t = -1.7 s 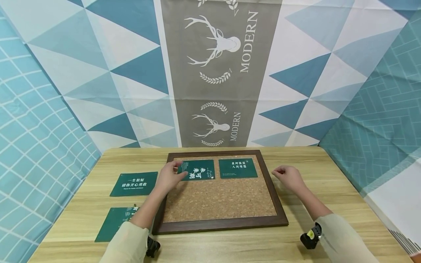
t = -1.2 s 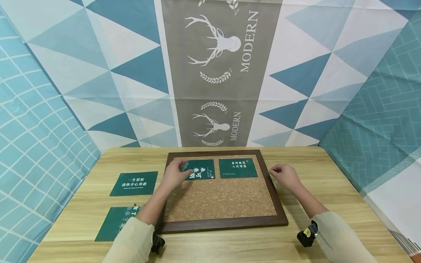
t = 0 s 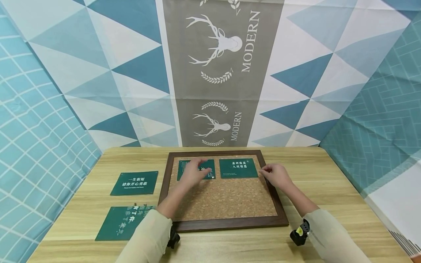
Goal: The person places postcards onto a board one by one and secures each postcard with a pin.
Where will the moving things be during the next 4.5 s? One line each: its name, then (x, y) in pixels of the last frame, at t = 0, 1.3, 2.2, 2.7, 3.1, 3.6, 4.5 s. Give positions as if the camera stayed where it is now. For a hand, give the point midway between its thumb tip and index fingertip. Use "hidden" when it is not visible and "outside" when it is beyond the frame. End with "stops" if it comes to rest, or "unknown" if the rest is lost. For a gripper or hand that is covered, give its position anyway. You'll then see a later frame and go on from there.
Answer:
left hand: (205, 165) (224, 170) (230, 175) stops

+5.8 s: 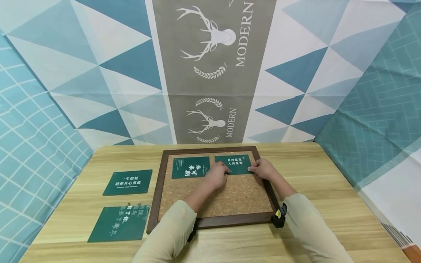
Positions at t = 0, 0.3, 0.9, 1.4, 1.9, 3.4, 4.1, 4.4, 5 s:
left hand: (225, 175) (225, 175) (225, 175) (226, 175) (226, 174) (187, 164) (166, 163) (153, 163) (131, 166)

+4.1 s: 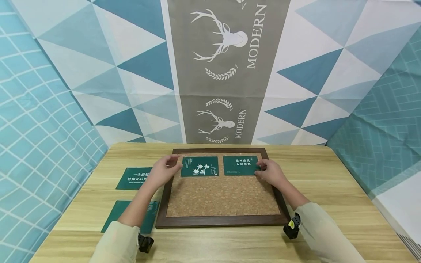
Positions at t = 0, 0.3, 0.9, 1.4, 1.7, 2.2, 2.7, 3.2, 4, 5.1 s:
left hand: (175, 161) (163, 161) (142, 162) (130, 168) (125, 171) (120, 175) (115, 177) (116, 182) (112, 180) (108, 182)

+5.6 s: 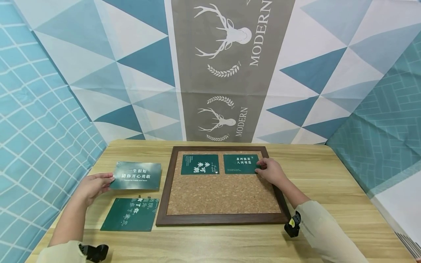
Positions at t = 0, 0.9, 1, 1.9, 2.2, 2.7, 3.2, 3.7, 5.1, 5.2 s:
green postcard with two centered lines of white text (一生很短 请你开心勇敢): (136, 176) (143, 172) (144, 172) (152, 174) (155, 175) (162, 177) (168, 179) (170, 179) (184, 186) (185, 187)
left hand: (108, 178) (116, 176) (117, 176) (126, 177) (129, 178) (136, 179) (142, 180) (144, 180) (157, 186) (158, 186)
right hand: (254, 168) (258, 165) (259, 165) (266, 166) stops

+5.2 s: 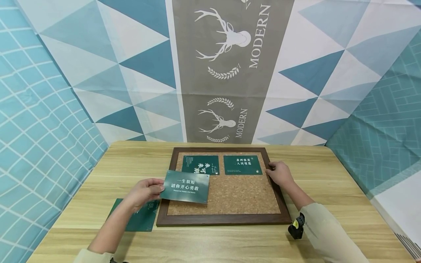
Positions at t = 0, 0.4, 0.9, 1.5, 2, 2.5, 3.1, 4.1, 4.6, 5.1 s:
green postcard with two centered lines of white text (一生很短 请你开心勇敢): (185, 187) (189, 188) (192, 190) (196, 192) (198, 193) stops
left hand: (159, 186) (163, 188) (166, 190) (170, 191) (172, 193) (174, 195) stops

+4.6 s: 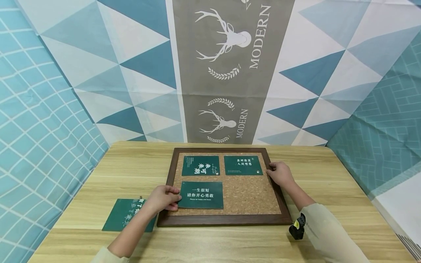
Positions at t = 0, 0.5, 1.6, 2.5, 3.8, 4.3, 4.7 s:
left hand: (175, 197) (174, 197) (141, 187) (148, 197) stops

